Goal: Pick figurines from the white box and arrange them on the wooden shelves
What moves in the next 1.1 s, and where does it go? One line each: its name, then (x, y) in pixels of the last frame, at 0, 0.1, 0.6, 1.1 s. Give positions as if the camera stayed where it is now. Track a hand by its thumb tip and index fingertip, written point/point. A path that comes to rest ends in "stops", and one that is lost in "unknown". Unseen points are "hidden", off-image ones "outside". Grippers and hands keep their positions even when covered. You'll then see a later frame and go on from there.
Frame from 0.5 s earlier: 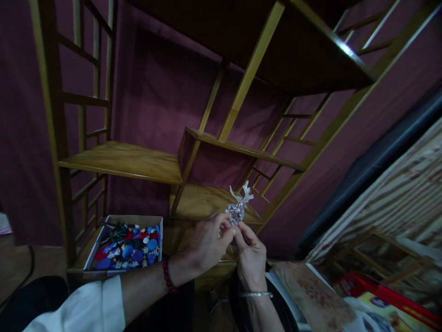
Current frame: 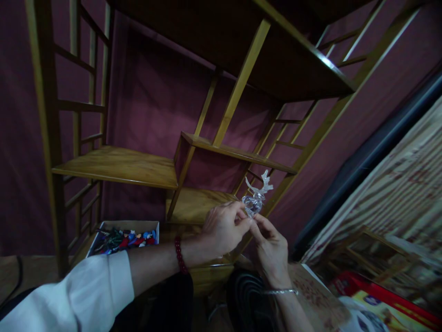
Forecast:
clear crystal deer figurine: (255, 201) (259, 199) (281, 185) (296, 163)
left hand: (249, 219)/(251, 213) (256, 217)/(257, 209) (279, 201)/(276, 198) (293, 176)/(290, 179)
right hand: (248, 219)/(247, 213) (254, 218)/(253, 211) (274, 204)/(272, 198) (286, 181)/(288, 178)

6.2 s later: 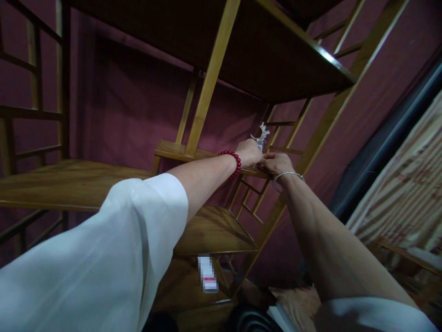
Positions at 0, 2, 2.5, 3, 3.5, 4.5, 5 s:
left hand: (263, 159)/(260, 157) (194, 249)/(202, 257) (172, 268)/(177, 275) unknown
right hand: (255, 161)/(258, 161) (263, 164)/(263, 161) (221, 201)/(223, 197) (171, 250)/(173, 241) (124, 287)/(123, 280) (83, 308)/(76, 299) (74, 304)/(67, 297)

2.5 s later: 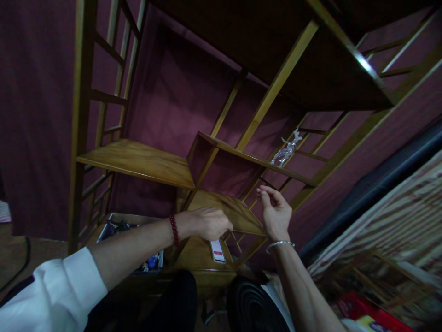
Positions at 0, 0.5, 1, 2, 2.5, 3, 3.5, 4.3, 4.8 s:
right hand: (263, 190)/(260, 188) (219, 220)/(217, 215) (182, 240)/(178, 235) (137, 253)/(130, 246) (130, 249)/(124, 243) (129, 250)/(124, 243) (129, 249)/(124, 244) stops

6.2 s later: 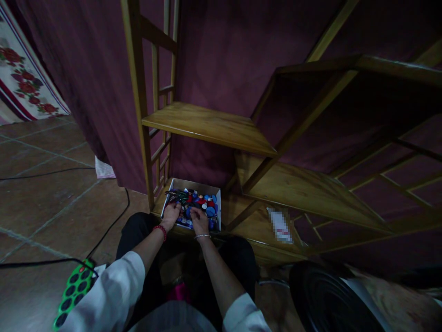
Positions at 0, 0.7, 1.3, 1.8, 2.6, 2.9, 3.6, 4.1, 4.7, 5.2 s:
dark green glass figurine: (181, 196) (181, 197) (182, 198) (185, 198) (190, 202) (190, 200) (190, 201) (192, 202) (195, 209) (194, 215)
left hand: (181, 204)/(183, 208) (181, 205)/(181, 201) (182, 203)/(183, 200) (188, 207)/(190, 204) (191, 214)/(197, 212) (191, 213)/(199, 210) (191, 216)/(198, 213) (186, 216)/(191, 217) (185, 213)/(185, 206) (185, 217)/(185, 209)
right hand: (192, 211)/(190, 209) (191, 211)/(190, 208) (192, 211)/(191, 207) (193, 210)/(192, 207) (196, 208)/(194, 207) (197, 205)/(197, 205) (195, 208)/(197, 201) (197, 208)/(199, 199) (199, 212)/(200, 203) (200, 215)/(202, 204)

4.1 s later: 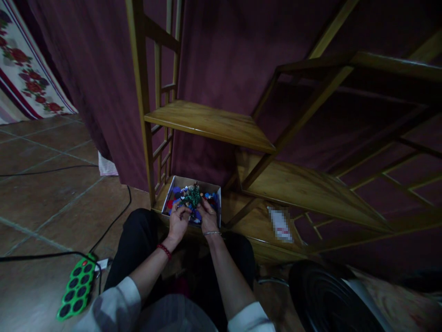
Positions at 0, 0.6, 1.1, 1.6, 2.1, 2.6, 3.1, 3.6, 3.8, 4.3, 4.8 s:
left hand: (187, 212)/(191, 213) (186, 209)/(186, 202) (186, 212)/(186, 204) (187, 211)/(187, 202) (188, 211)/(188, 200) (187, 209)/(187, 199) (187, 207)/(186, 197) (187, 205)/(187, 195) (187, 204)/(187, 195) (184, 202)/(186, 196) (186, 204)/(187, 201)
right hand: (197, 204)/(199, 196) (200, 208)/(200, 199) (200, 210)/(202, 200) (201, 211)/(204, 199) (201, 209)/(204, 198) (201, 208)/(204, 199) (201, 208)/(203, 200) (201, 208)/(203, 198) (202, 208)/(203, 199) (201, 209)/(201, 200) (198, 212)/(201, 205)

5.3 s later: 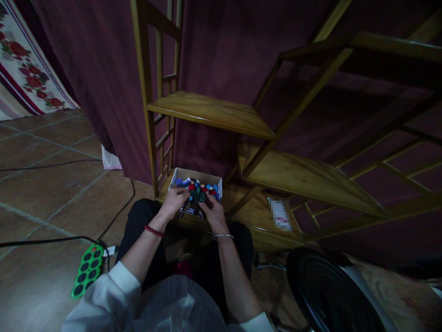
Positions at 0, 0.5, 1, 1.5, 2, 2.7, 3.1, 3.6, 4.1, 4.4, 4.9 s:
dark green glass figurine: (197, 196) (198, 196) (198, 194) (196, 195) (196, 195) (195, 189) (193, 186) (193, 187) (194, 189) (195, 190) (195, 194)
right hand: (199, 202)/(201, 192) (201, 200)/(202, 194) (202, 198)/(202, 194) (202, 197)/(203, 193) (202, 195)/(203, 191) (203, 195)/(202, 192) (203, 196)/(200, 191) (204, 196)/(200, 192) (206, 196)/(201, 194) (206, 196)/(202, 195) (201, 200)/(199, 198)

